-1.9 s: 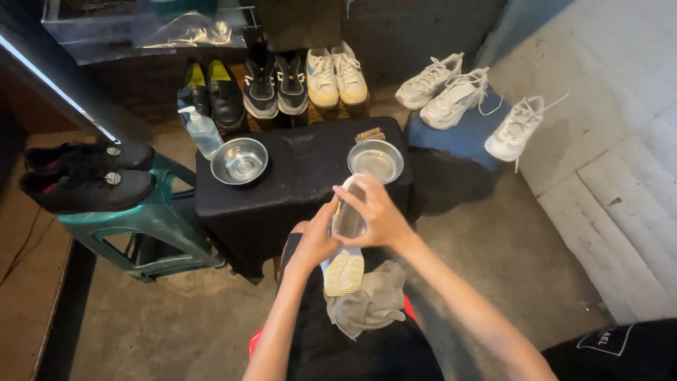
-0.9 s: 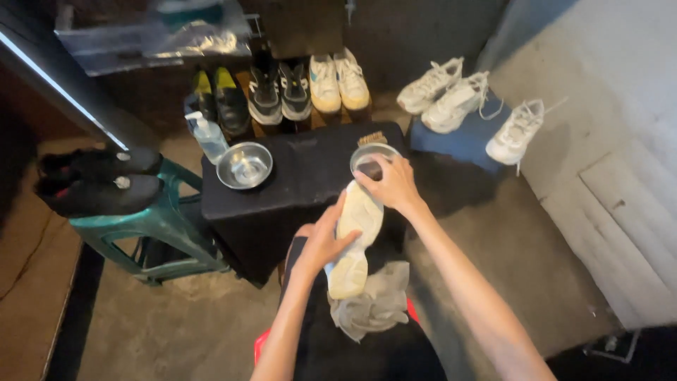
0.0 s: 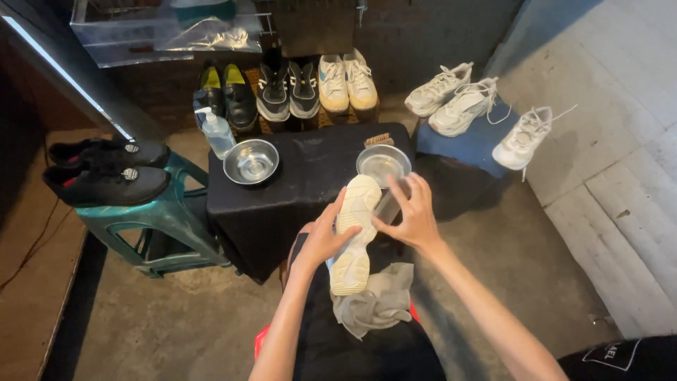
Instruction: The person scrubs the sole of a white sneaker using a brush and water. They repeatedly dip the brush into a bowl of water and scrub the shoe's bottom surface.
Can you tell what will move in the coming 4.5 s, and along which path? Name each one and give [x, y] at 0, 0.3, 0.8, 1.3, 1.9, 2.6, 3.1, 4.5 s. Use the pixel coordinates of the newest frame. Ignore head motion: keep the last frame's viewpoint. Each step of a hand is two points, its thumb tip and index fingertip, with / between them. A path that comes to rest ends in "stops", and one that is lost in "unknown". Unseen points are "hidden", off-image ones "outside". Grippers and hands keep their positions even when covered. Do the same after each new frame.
dark-backed scrub brush: [389, 203] [386, 182] [374, 184] [387, 194] [416, 182] [384, 170] [385, 165] [407, 142]
right hand: [370, 220]/[388, 181] [368, 192]/[387, 159] [354, 193]/[369, 162] [368, 203]/[388, 171] [399, 183]/[418, 166] [368, 178]/[395, 155] [370, 174]/[396, 150] [387, 146]/[422, 126]

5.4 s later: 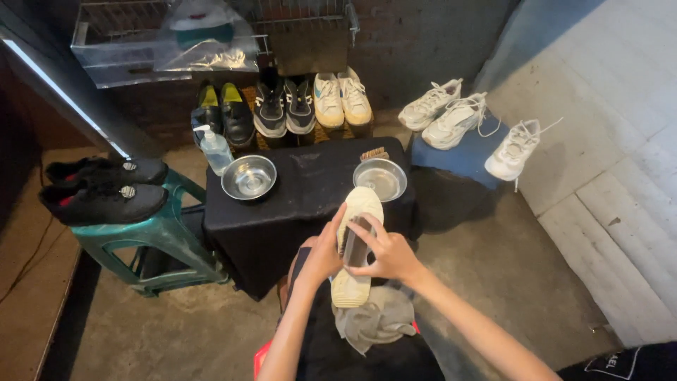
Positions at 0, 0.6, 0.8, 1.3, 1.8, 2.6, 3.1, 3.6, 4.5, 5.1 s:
dark-backed scrub brush: [358, 242] [360, 240] [379, 209] [366, 217] [355, 236] [372, 192] [352, 230] [357, 219] [360, 203] [358, 200]
right hand: [345, 260]/[353, 213] [344, 268]/[349, 222] [360, 221]/[382, 186] [352, 237]/[359, 196] [343, 267]/[338, 217] [355, 210]/[372, 168] [343, 259]/[336, 208] [341, 238]/[346, 187] [337, 213]/[368, 178] [337, 216]/[359, 177]

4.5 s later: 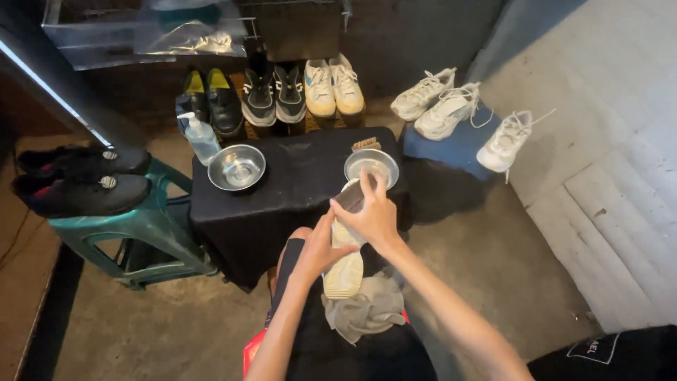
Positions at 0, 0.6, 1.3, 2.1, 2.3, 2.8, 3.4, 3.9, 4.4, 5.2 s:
dark-backed scrub brush: [352, 195] [350, 192] [376, 173] [359, 190] [378, 187] [359, 214] [356, 223] [363, 221] [366, 204] [354, 232]
left hand: [358, 251]/[334, 203] [357, 251]/[335, 202] [358, 251]/[338, 199] [359, 251]/[338, 198] [355, 251]/[333, 199] [352, 246]/[326, 196] [346, 243]/[320, 195] [353, 244]/[326, 193] stops
right hand: [330, 205]/[361, 169] [329, 208]/[352, 168] [358, 174]/[386, 169] [336, 195]/[367, 171] [361, 187]/[390, 173] [342, 240]/[352, 195] [347, 255]/[341, 206] [346, 246]/[354, 200] [352, 225]/[359, 178] [345, 260]/[337, 215]

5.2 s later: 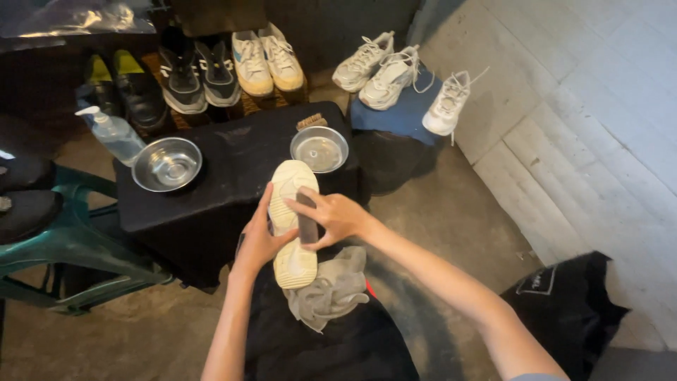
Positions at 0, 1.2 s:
dark-backed scrub brush: [307, 218] [313, 200]
right hand: [302, 249]/[286, 204] [300, 226]/[304, 179]

